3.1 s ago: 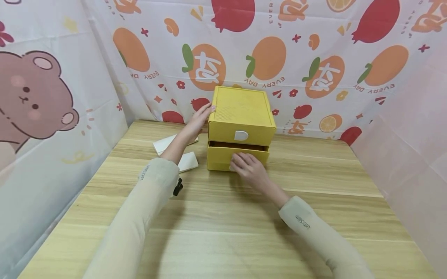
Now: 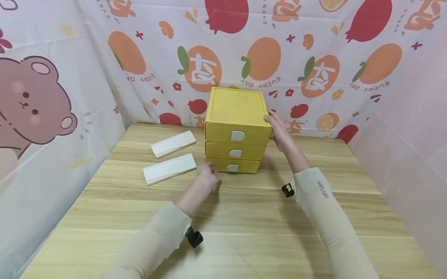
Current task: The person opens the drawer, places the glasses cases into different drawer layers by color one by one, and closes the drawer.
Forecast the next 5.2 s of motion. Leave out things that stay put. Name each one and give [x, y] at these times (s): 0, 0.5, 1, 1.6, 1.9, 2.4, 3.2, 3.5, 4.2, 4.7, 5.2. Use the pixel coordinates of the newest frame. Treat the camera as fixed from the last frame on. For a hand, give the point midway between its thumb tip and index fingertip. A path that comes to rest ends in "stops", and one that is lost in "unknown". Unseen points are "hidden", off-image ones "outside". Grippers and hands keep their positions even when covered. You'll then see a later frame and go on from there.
yellow drawer with white tab: [233, 166] [233, 166] [233, 166] [233, 169] [233, 173] [233, 177] [233, 185] [233, 186] [233, 192] [232, 195] [233, 197]
left hand: [201, 163] [220, 166] [222, 165] [224, 169] [222, 172] [222, 180] [221, 188] [220, 191] [221, 196] [221, 200] [224, 204]

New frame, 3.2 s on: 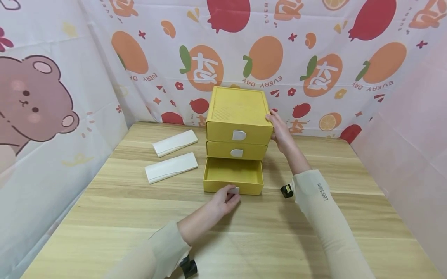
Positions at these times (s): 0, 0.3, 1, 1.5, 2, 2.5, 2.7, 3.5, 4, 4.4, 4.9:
yellow drawer with white tab: [233, 184] [233, 185] [233, 191] [233, 194] stops
left hand: [222, 188] [221, 190] [222, 195] [222, 200] [225, 204] [246, 207] [233, 187] [163, 156] [158, 166] stops

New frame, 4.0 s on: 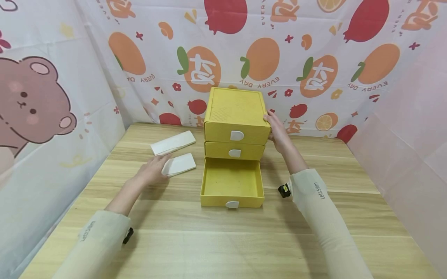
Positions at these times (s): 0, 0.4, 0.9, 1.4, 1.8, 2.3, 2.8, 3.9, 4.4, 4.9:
white glasses case: [173, 167] [173, 167] [174, 166] [174, 167] [174, 166] [177, 163] [182, 163] [206, 170] [224, 171] [234, 173]
left hand: [156, 166] [155, 168] [156, 168] [155, 169] [155, 168] [157, 166] [161, 165] [183, 171] [203, 171] [216, 172]

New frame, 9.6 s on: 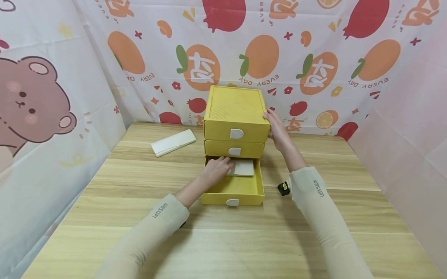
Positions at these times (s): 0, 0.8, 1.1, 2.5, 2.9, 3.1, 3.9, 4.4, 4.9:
white glasses case: [173, 143] [173, 143] [173, 143] [174, 143] [175, 147] [176, 147] [177, 148] stops
left hand: [218, 167] [192, 158] [171, 146] [147, 149] [146, 151] [153, 150] [158, 150] [161, 151] [161, 152]

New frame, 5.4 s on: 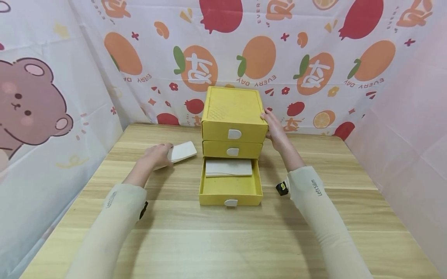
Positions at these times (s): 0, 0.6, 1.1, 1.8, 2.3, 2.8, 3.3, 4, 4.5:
white glasses case: [178, 153] [177, 157] [179, 159] [187, 165] [203, 169] [216, 171] [229, 173] [235, 180] [234, 183]
left hand: [160, 155] [158, 158] [159, 162] [166, 168] [182, 171] [195, 172] [209, 174] [218, 180] [218, 184]

